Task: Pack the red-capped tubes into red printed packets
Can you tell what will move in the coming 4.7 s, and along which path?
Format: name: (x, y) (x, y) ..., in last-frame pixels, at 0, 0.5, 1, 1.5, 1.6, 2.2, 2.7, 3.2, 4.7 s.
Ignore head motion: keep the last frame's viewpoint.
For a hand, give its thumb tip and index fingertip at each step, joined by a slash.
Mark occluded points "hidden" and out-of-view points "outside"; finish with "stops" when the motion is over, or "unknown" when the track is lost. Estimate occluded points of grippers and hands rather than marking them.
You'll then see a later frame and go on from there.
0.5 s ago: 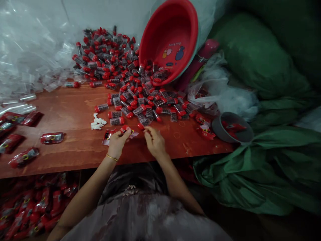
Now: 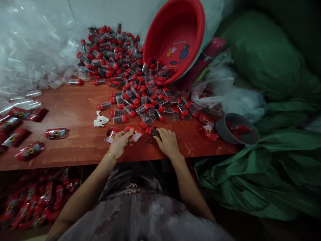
red-capped tube: (153, 132) (147, 146) (144, 144) (144, 140) (144, 140) (127, 134) hidden hidden hidden
red printed packet: (133, 135) (136, 136) (137, 132) (139, 132) (140, 132) (126, 132) (51, 143) stops
red printed packet: hidden hidden hidden hidden hidden hidden (113, 136) (118, 135) (133, 130)
left hand: (136, 129)/(133, 134) (138, 130)/(136, 136) (143, 137)/(140, 136) (144, 138)/(142, 137) (144, 137)/(143, 139) (131, 131)/(128, 135) (82, 134)/(70, 128) (116, 133)/(116, 134) (133, 131)/(134, 131)
right hand: (155, 135)/(155, 129) (156, 147)/(150, 144) (152, 142)/(147, 142) (152, 140)/(147, 139) (150, 140)/(146, 139) (140, 134)/(142, 132) (156, 134)/(159, 125) (139, 140)/(139, 136) (136, 133)/(134, 137)

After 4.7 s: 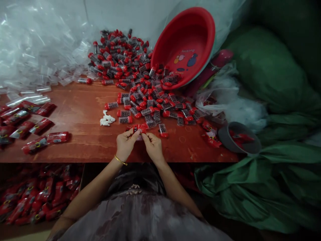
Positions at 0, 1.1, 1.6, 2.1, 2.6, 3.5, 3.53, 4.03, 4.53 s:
red-capped tube: (163, 131) (161, 142) (152, 148) (152, 144) (151, 143) hidden hidden hidden hidden
red printed packet: (140, 131) (143, 131) (145, 135) (145, 133) (143, 133) (85, 125) (78, 125) (69, 118) (69, 118)
left hand: (140, 132)/(141, 132) (143, 129)/(141, 132) (148, 134)/(143, 140) (150, 138)/(143, 136) (153, 137)/(149, 138) (92, 128)/(96, 126) (84, 127)/(89, 125) (129, 136)/(132, 132) (128, 136)/(131, 128)
right hand: (143, 134)/(141, 138) (162, 146)/(159, 145) (153, 149)/(153, 154) (151, 146)/(151, 152) (150, 144)/(150, 150) (171, 120)/(175, 116) (174, 120)/(178, 116) (150, 140)/(153, 134) (132, 140)/(131, 133)

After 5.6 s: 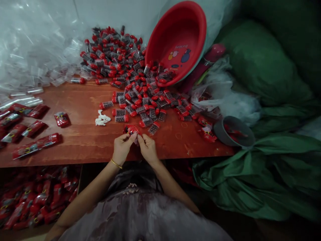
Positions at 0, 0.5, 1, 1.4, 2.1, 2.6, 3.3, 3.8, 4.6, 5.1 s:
red-capped tube: (154, 128) (154, 128) (156, 139) (153, 146) (148, 144) (148, 142) (144, 140) (148, 139) (138, 136) (147, 131)
red printed packet: (133, 133) (140, 128) (138, 130) (139, 132) (139, 132) (141, 132) (138, 128) (142, 123) (108, 136) (106, 132)
left hand: (137, 134)/(136, 137) (138, 128)/(134, 132) (137, 130)/(133, 133) (139, 131)/(134, 136) (143, 134)/(135, 133) (143, 134)/(135, 134) (143, 131)/(137, 132) (147, 133)/(143, 132) (140, 141)/(138, 131) (107, 136)/(109, 131)
right hand: (138, 135)/(140, 144) (151, 128)/(158, 132) (161, 142)/(157, 140) (158, 151)/(154, 144) (157, 152)/(147, 148) (156, 151)/(147, 146) (147, 149)/(146, 139) (149, 146)/(150, 137) (139, 139)/(140, 133) (141, 134)/(145, 125)

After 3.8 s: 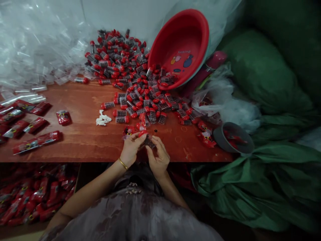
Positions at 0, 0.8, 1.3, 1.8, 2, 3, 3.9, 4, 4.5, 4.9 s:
red-capped tube: (148, 141) (138, 138) (147, 134) (151, 135) (151, 135) (151, 135) (150, 151) (147, 152) (141, 150) (143, 147)
red printed packet: (142, 125) (108, 136) (106, 132) (124, 135) (128, 137) (131, 138) (132, 136) stops
left hand: (147, 135)/(143, 134) (139, 143)/(138, 133) (107, 136)/(110, 132) (117, 137)/(122, 134) (128, 138)/(127, 138) (130, 135)/(127, 139) (132, 133)/(129, 138) (134, 135)/(130, 140) (138, 141)/(135, 140) (141, 142)/(137, 140)
right hand: (148, 148)/(150, 139) (138, 141)/(140, 135) (141, 136)/(146, 127) (125, 139)/(123, 139) (127, 142)/(127, 145) (140, 138)/(138, 139) (151, 151)/(150, 151) (148, 155)/(148, 154) (144, 150)/(143, 150) (141, 147)/(141, 147)

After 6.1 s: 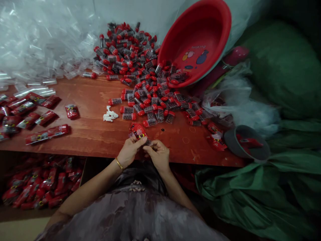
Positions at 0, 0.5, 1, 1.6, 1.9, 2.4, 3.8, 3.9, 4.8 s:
red printed packet: (140, 133) (82, 122) (73, 121) stops
red-capped tube: hidden hidden (163, 137) (165, 136) (165, 136) (165, 136) (156, 152) (156, 150) (150, 139)
red printed packet: hidden (135, 131) (137, 131) (143, 128) (142, 131) (146, 134) (152, 137) (150, 135) (145, 130)
left hand: (148, 138)/(146, 142) (79, 120)/(89, 120) (136, 132)/(138, 128) (139, 132)/(141, 128) (143, 134)/(143, 133) (149, 135)/(144, 136) (155, 140)/(150, 141) (156, 141)/(149, 142) (155, 136)/(155, 138)
right hand: (144, 145)/(149, 147) (165, 119)/(168, 113) (158, 141)/(161, 132) (145, 135)/(145, 130) (148, 134)/(145, 139) (155, 135)/(151, 138) (162, 152)/(155, 152) (161, 151)/(155, 150) (154, 142)/(149, 144)

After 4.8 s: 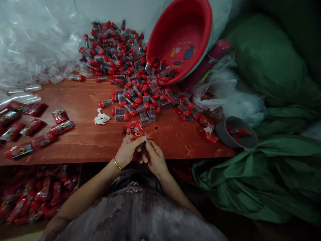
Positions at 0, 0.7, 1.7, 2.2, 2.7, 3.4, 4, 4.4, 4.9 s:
red-capped tube: (143, 140) (143, 135) (139, 133) hidden hidden hidden hidden hidden hidden
red printed packet: (137, 131) (134, 128) (131, 127) (132, 132) (66, 118) stops
red-capped tube: hidden hidden hidden hidden hidden (166, 123) (166, 123) (166, 123) (156, 139)
left hand: (147, 137)/(148, 138) (143, 136)/(146, 141) (140, 132)/(139, 131) (136, 141)/(136, 143) (76, 120)/(88, 121) (127, 135)/(129, 131) (135, 136)/(134, 135) (136, 129)/(132, 131) (132, 129)/(127, 133)
right hand: (147, 143)/(143, 144) (143, 140)/(143, 141) (137, 137)/(138, 136) (133, 142)/(139, 132) (166, 119)/(166, 113) (137, 140)/(136, 134) (136, 133)/(136, 141) (141, 129)/(139, 130) (163, 137)/(155, 133)

